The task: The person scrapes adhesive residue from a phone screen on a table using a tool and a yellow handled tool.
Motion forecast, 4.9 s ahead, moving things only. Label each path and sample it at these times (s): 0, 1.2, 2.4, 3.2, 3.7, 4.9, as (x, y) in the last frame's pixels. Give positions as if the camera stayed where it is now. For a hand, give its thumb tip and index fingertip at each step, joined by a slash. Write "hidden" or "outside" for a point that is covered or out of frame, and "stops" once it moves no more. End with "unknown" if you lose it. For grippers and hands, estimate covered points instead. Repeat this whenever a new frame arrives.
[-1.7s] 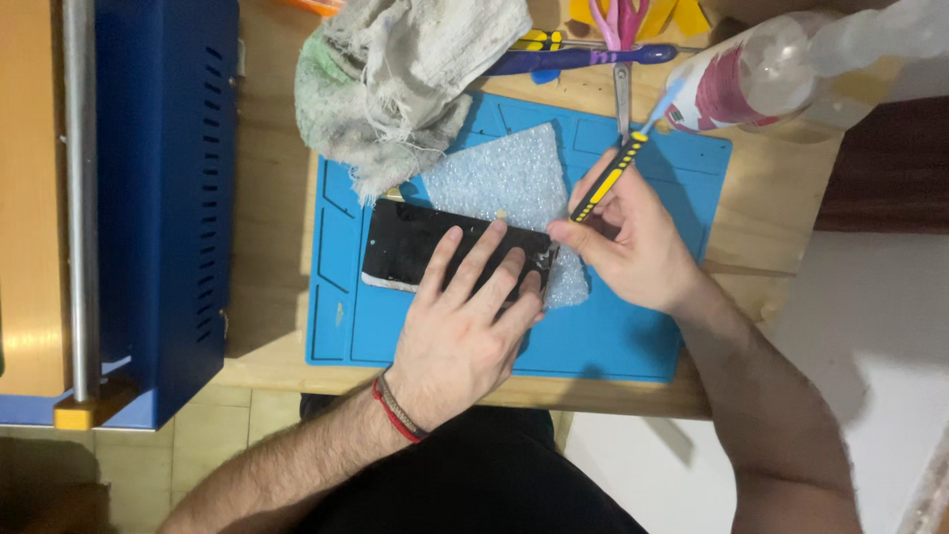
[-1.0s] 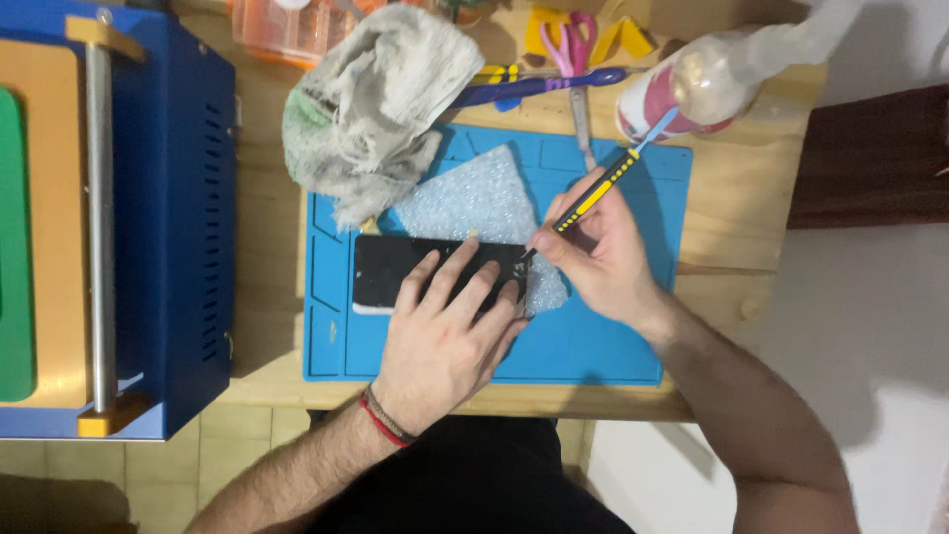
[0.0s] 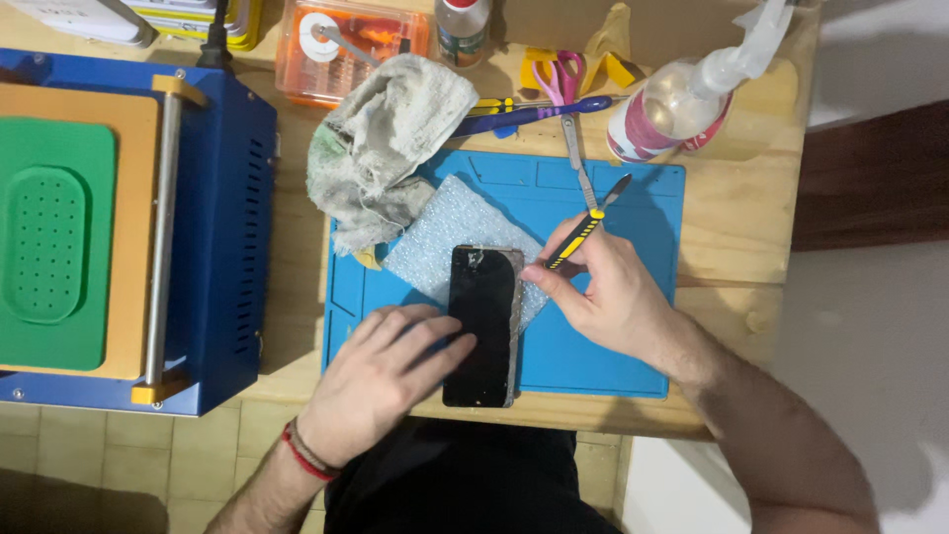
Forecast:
black phone screen: (482, 326) (518, 315) (504, 314) stops
yellow and black pry tool: (574, 240) (513, 238) (502, 244) (501, 248) (501, 253) (512, 248)
left hand: (443, 361)/(472, 336) (554, 432)/(542, 339) (519, 376)/(533, 343) (517, 377)/(533, 340) (520, 377)/(534, 343) (514, 374)/(526, 339)
right hand: (531, 272)/(547, 254) (466, 284)/(485, 268) (461, 289)/(477, 275) (461, 292)/(478, 280) (464, 296)/(476, 287) (467, 282)/(483, 271)

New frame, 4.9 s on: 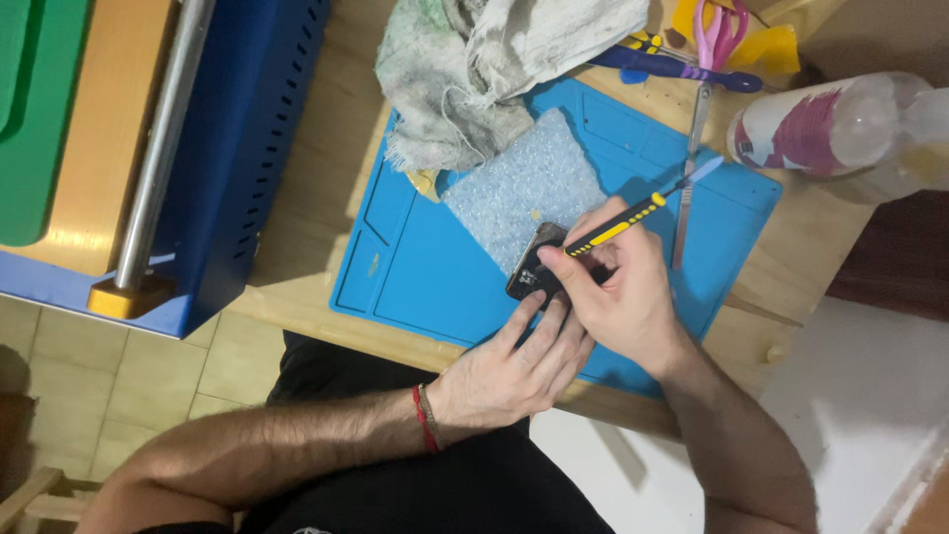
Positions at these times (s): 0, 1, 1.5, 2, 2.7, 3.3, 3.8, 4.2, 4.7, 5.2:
black phone screen: (568, 288) (580, 291) (617, 296) (629, 296) (650, 222) (610, 215) stops
yellow and black pry tool: (617, 225) (691, 232) (913, 317) outside (865, 280) (679, 248) (658, 252) (650, 260) (660, 253) (655, 261)
bubble wrap piece: (522, 190) (522, 190) (522, 190) (522, 190) (568, 205) (540, 165) stops
left hand: (573, 364)/(590, 327) (572, 362)/(600, 324) (600, 295)/(647, 268) (580, 325)/(673, 234) (666, 266)/(630, 107) (573, 315)/(597, 232) (570, 311)/(592, 229) (569, 312)/(587, 232) (574, 312)/(589, 234) (578, 310)/(591, 232)
right hand: (546, 246)/(570, 240) (594, 249)/(624, 246) (784, 267)/(824, 280) (855, 283)/(901, 300) (747, 250)/(783, 255) (599, 265)/(601, 255) (588, 268)/(608, 258) (583, 274)/(601, 265) (588, 269)/(614, 259) (579, 278)/(610, 266)

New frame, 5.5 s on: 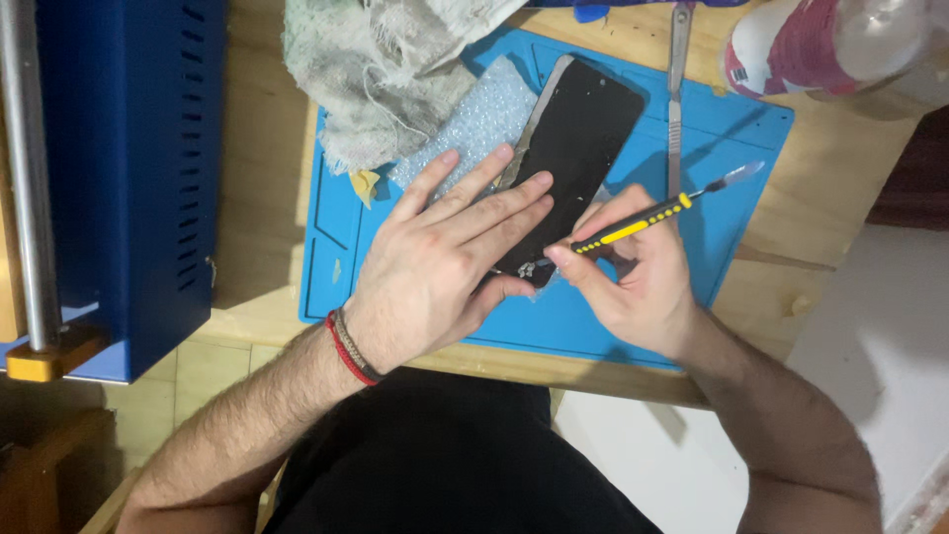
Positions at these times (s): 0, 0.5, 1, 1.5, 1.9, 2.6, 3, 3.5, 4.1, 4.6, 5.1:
black phone screen: (566, 169) (565, 170) (555, 168) (545, 158) stops
yellow and black pry tool: (635, 224) (627, 230) (701, 203) (698, 202) (671, 215) (664, 213) (665, 211) (663, 205) (661, 205) (664, 201) (659, 211)
bubble wrap piece: (486, 128) (486, 128) (478, 140) (477, 148) (475, 140) stops
left hand: (545, 291)/(551, 199) (545, 290)/(550, 200) (554, 289)/(544, 198) (546, 272)/(550, 181) stops
right hand: (551, 252)/(584, 238) (546, 256)/(577, 242) (599, 228)/(642, 213) (608, 220)/(628, 217) (581, 232)/(608, 229) (579, 228)/(603, 227) (578, 229)/(599, 229) (579, 230)/(600, 226) (575, 229)/(597, 226) (581, 229)/(603, 224) (575, 233)/(596, 230)

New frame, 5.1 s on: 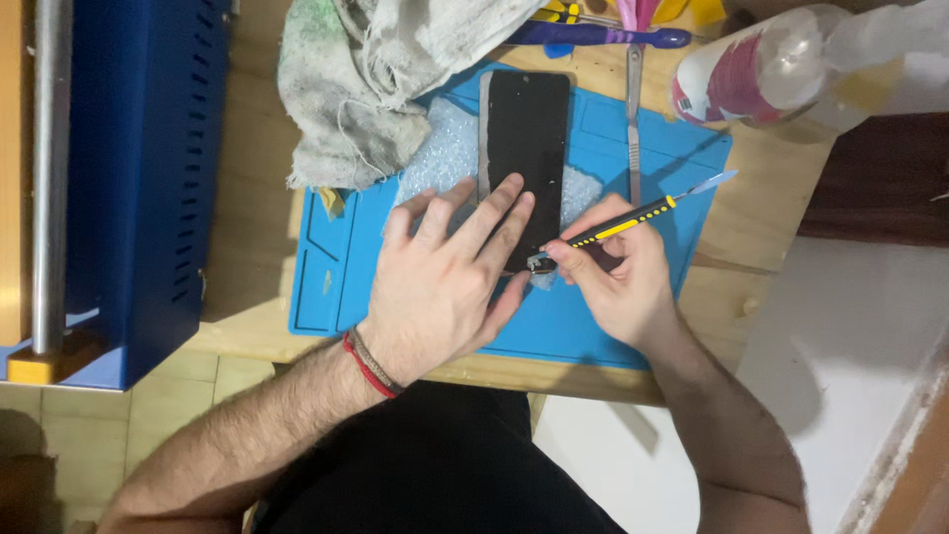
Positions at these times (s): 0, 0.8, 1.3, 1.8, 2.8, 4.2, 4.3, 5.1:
yellow and black pry tool: (623, 223) (623, 218) (630, 217) (617, 222) (631, 228) (636, 243) (633, 245) (619, 230)
right hand: (550, 243)/(568, 240) (552, 249)/(570, 242) (557, 237)/(575, 234) (546, 248)/(564, 244) (555, 243)/(578, 249) (559, 245)/(587, 254) (552, 249)/(582, 261) (542, 244)/(562, 247)

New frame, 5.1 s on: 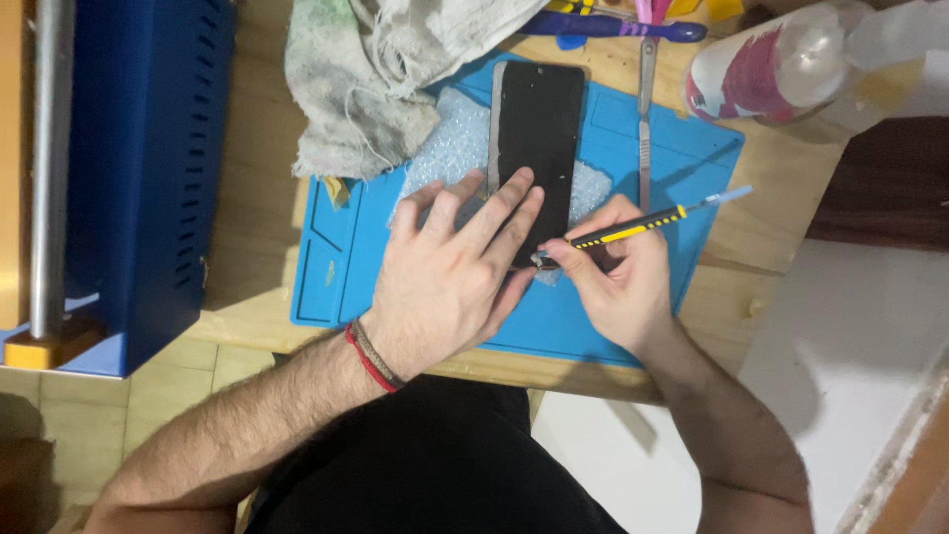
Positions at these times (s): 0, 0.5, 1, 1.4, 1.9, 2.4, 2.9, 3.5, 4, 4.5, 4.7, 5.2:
black phone screen: (535, 165) (537, 168) (539, 166) (538, 164) (537, 165) (538, 165) (538, 166) (536, 166) (537, 165) (536, 165) (539, 168) (498, 161)
yellow and black pry tool: (629, 228) (639, 220) (632, 224) (633, 216) (643, 222) (636, 233) (637, 232) (642, 215) (634, 217) (631, 216) (626, 218) (684, 212)
bubble wrap piece: (470, 151) (470, 151) (470, 151) (470, 151) (470, 151) (470, 151) (470, 151) (470, 151) (470, 151) (470, 151) (470, 151) (491, 185)
left hand: (532, 273)/(539, 190) (533, 273)/(540, 194) (533, 276)/(541, 195) (532, 273)/(538, 193) (531, 274)/(539, 192) (530, 273)/(539, 193) (531, 273)/(539, 192) (531, 275)/(539, 191) (530, 274)/(540, 191) (532, 276)/(541, 191) (534, 274)/(543, 193) (560, 263)/(511, 178)
right hand: (550, 241)/(570, 245) (561, 239)/(586, 240) (556, 247)/(582, 244) (556, 236)/(580, 236) (563, 239)/(589, 243) (557, 247)/(584, 249) (558, 244)/(586, 249) (562, 234)/(588, 233) (555, 239)/(583, 236) (556, 240)/(579, 237) (552, 247)/(577, 241) (600, 227)/(618, 229)

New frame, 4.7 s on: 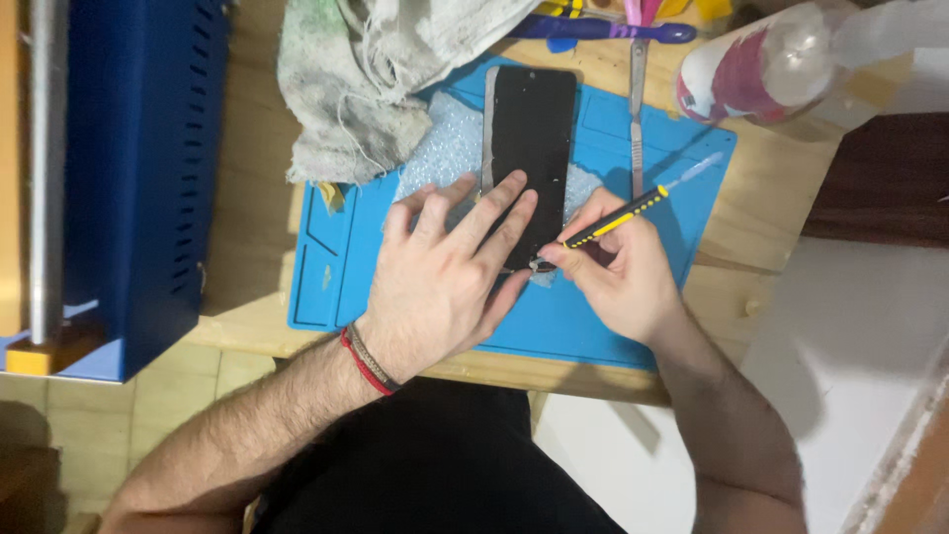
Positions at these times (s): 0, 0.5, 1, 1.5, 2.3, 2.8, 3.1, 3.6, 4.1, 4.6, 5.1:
black phone screen: (528, 169) (486, 164) (478, 163) (481, 165) (487, 162) stops
yellow and black pry tool: (617, 217) (674, 210) (646, 214) (631, 220) (623, 213) (604, 200) (612, 201) (611, 202) (607, 211) (612, 209) (614, 200)
bubble wrap piece: (463, 154) (481, 188) stops
left hand: (526, 275)/(532, 194) (550, 264)/(500, 180) (526, 284)/(518, 184) (513, 289)/(514, 184) (513, 274)/(515, 191) stops
right hand: (545, 248)/(569, 241) (590, 226)/(609, 228) (563, 226)/(569, 233) (549, 235)/(556, 242) (545, 231)/(558, 247) (535, 233)/(553, 249) (542, 230)/(557, 242) (542, 235)/(557, 248) (535, 237)/(549, 251) (539, 232)/(548, 246) (540, 224)/(551, 239)

